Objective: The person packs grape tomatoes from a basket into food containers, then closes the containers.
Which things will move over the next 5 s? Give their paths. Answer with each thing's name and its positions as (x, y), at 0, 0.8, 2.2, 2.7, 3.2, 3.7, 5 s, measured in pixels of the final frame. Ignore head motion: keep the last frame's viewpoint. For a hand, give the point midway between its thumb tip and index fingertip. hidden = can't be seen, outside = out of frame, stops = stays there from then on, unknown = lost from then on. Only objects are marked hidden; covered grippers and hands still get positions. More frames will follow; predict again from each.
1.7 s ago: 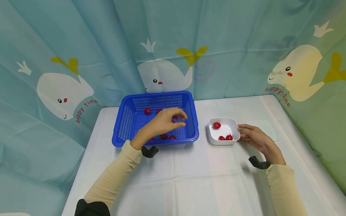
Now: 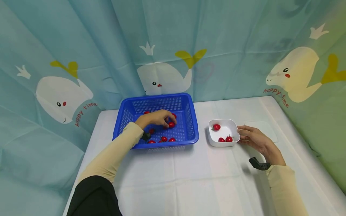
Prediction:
red grape tomato: (171, 125) (172, 125) (172, 115) (180, 118) (196, 120) (212, 124) (225, 129)
left hand: (173, 126) (174, 126) (174, 118) (182, 120) (197, 121) (215, 125) (228, 129)

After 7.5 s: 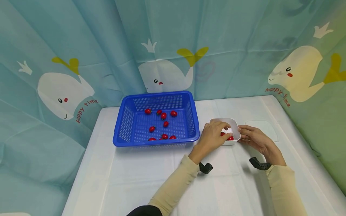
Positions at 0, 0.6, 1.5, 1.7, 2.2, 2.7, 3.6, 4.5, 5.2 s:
red grape tomato: (165, 137) (165, 137) (165, 137) (165, 137) (165, 137) (165, 137) (164, 137) (169, 129) (174, 126)
left hand: (231, 131) (227, 137) (192, 136) (185, 135) (171, 134) (168, 136) (165, 139) (170, 131) (176, 128)

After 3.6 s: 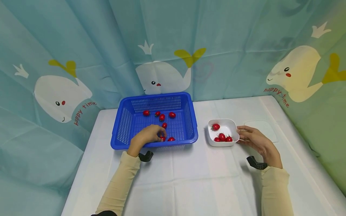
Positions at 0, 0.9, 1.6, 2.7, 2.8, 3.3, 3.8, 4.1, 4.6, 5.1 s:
red grape tomato: (163, 139) (167, 131) (172, 127) (183, 128) (185, 128) (200, 127) (219, 127) (230, 134) (227, 132) (225, 135)
left hand: (164, 140) (168, 133) (174, 129) (184, 130) (186, 130) (202, 128) (221, 128) (231, 134) (229, 133) (228, 136)

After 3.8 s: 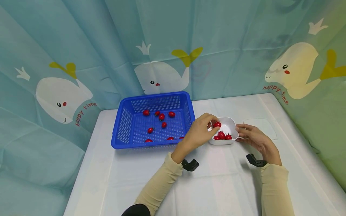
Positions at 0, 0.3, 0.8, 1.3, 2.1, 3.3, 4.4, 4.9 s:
red grape tomato: (217, 125) (228, 132) (226, 130) (224, 133) (224, 135) hidden (222, 139) (222, 139)
left hand: (219, 126) (229, 132) (228, 131) (227, 134) (227, 136) (231, 136) (202, 145) (183, 141)

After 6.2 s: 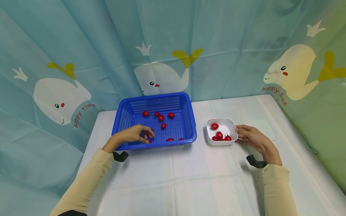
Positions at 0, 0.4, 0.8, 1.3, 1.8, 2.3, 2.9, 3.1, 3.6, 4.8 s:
red grape tomato: (148, 142) (148, 141) (148, 142) (147, 136) (152, 128) (157, 127) (175, 129) (183, 129) (200, 132) (227, 135)
left hand: (150, 141) (147, 143) (146, 143) (146, 137) (152, 129) (157, 128) (176, 131) (184, 131) (201, 133) (225, 136)

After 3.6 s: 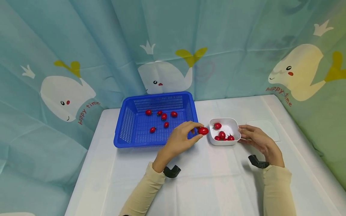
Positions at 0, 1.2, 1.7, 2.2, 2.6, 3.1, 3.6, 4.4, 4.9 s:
red grape tomato: (203, 131) (229, 134) (228, 132) (229, 136) (228, 137) (228, 137) (227, 136) hidden hidden
left hand: (204, 132) (228, 136) (227, 134) (228, 136) (228, 137) (228, 136) (227, 135) (230, 139) (224, 140)

